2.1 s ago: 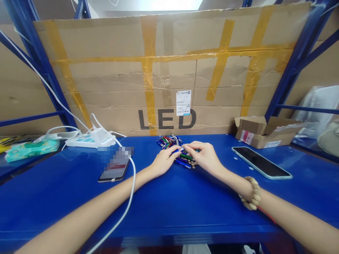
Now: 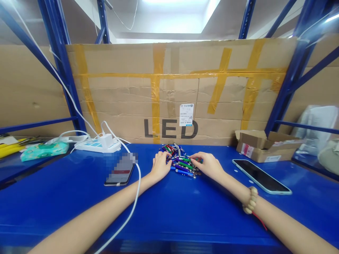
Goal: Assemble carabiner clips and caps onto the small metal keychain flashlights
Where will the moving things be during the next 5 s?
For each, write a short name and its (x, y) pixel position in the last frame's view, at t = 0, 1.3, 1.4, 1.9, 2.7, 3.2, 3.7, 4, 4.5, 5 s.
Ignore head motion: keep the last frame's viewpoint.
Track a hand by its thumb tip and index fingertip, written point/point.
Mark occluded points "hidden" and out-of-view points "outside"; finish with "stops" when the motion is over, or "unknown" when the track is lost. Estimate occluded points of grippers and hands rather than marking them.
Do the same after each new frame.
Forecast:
blue metal keychain flashlight: (171, 161) (168, 168) (168, 168) hidden hidden hidden hidden hidden hidden hidden
left hand: (169, 160)/(171, 157) (162, 155)/(160, 156) (161, 153)/(159, 155) (188, 174)/(184, 173) (186, 179)/(180, 177) (185, 178)/(179, 176) (184, 179)/(177, 176) (184, 178)/(177, 176) (184, 178)/(178, 175) (185, 179)/(182, 172)
right hand: (193, 159)/(189, 159) (200, 143)/(210, 158) (199, 144)/(210, 160) (191, 150)/(206, 166) (190, 156)/(203, 170) (188, 158)/(184, 159) (183, 165)/(181, 160) (183, 166)/(180, 160) stops

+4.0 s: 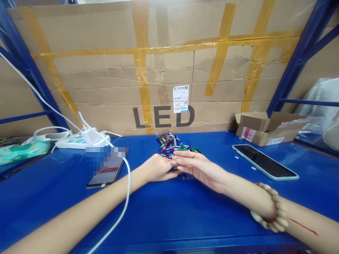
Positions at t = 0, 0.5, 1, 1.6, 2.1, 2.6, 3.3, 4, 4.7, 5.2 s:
left hand: (179, 172)/(172, 169) (179, 172)/(172, 168) (180, 172)/(177, 164) (178, 171)/(174, 166) (178, 172)/(178, 163) (178, 172)/(181, 158) (179, 172)/(171, 170) (178, 172)/(173, 166) (179, 171)/(172, 171) (179, 172)/(171, 171)
right hand: (176, 160)/(172, 152) (176, 160)/(172, 151) (174, 161)/(173, 153) (173, 162)/(173, 153) (171, 167)/(173, 159) (171, 168)/(174, 161) (170, 167)/(169, 160) (171, 165)/(171, 161) (171, 162)/(168, 157) (172, 161)/(169, 157)

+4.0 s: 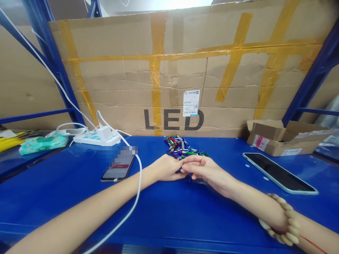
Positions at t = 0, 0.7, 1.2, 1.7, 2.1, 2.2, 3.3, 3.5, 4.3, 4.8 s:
left hand: (187, 174)/(182, 168) (188, 173)/(180, 173) (188, 174)/(179, 173) (187, 173)/(177, 172) (187, 174)/(176, 172) (187, 173)/(176, 172) (188, 174)/(175, 173) (188, 174)/(175, 173) (186, 173)/(182, 168) (186, 176)/(186, 169)
right hand: (181, 167)/(181, 162) (181, 164)/(178, 159) (183, 162)/(179, 159) (182, 166)/(179, 160) (182, 166)/(179, 159) (182, 166)/(179, 160) (181, 168)/(177, 160) (181, 168)/(177, 161) (185, 169)/(182, 164) (184, 180)/(180, 172)

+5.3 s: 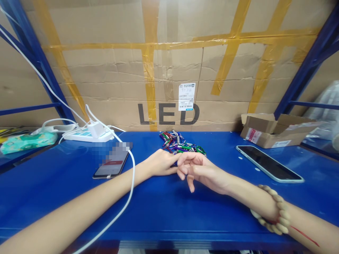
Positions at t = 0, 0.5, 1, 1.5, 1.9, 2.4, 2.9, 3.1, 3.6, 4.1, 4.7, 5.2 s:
left hand: (182, 168)/(180, 163) (182, 167)/(180, 161) (176, 149)/(177, 146) (175, 147)/(172, 155) (174, 147)/(171, 154) (177, 151)/(174, 151) (175, 146)/(171, 156) (172, 142)/(167, 154) (176, 148)/(173, 154) (173, 145)/(174, 149) (175, 145)/(172, 153) (178, 149)/(176, 154)
right hand: (182, 170)/(179, 167) (184, 162)/(179, 160) (179, 153)/(177, 147) (182, 148)/(179, 147) (181, 152)/(180, 154) (180, 151)/(181, 151) (182, 154)/(184, 152) (184, 154)/(184, 154) (178, 157)/(174, 150) (179, 153)/(175, 143) (179, 155)/(174, 147) (180, 154)/(176, 151)

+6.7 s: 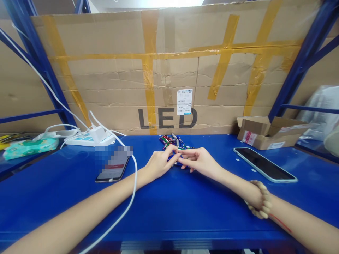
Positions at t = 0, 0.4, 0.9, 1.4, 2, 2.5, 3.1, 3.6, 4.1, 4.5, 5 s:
blue metal keychain flashlight: (173, 154) (172, 155) (173, 156) (174, 156) (177, 155) (176, 151) (179, 152) (180, 151) (180, 150) (180, 152) (181, 154)
left hand: (178, 155)/(177, 154) (178, 153)/(174, 158) (178, 155)/(177, 160) (179, 155)/(176, 159) (179, 156)/(180, 152) (178, 154)/(179, 148) (178, 155)/(182, 149) (179, 152)/(182, 148) (182, 150)/(185, 149) (186, 154)/(186, 154) (187, 153)/(183, 160)
right hand: (176, 160)/(172, 153) (180, 159)/(175, 155) (180, 162)/(186, 169) (181, 157)/(186, 166) (187, 148)/(188, 154) (182, 149)/(181, 156) (183, 147)/(184, 155) (185, 146)/(184, 153) (187, 145)/(184, 149) (186, 146)/(182, 148) (185, 148)/(183, 151)

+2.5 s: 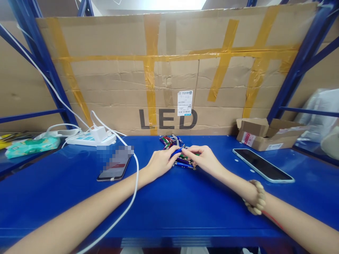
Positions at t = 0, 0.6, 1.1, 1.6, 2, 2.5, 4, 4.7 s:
blue metal keychain flashlight: (176, 152) (180, 152) (180, 151) (180, 150) (181, 152) (182, 154) (173, 157) (165, 166)
left hand: (179, 154)/(180, 148) (179, 155)/(182, 149) (180, 152)/(183, 149) (183, 150)/(185, 149) (187, 154)/(186, 154) (188, 153)/(184, 160) (181, 158)/(183, 157) (168, 152)/(169, 149)
right hand: (183, 149)/(182, 156) (183, 147)/(185, 155) (186, 146)/(185, 153) (187, 146)/(184, 149) (186, 147)/(182, 148) (186, 149)/(184, 152) (188, 153)/(182, 154) (186, 157)/(179, 156)

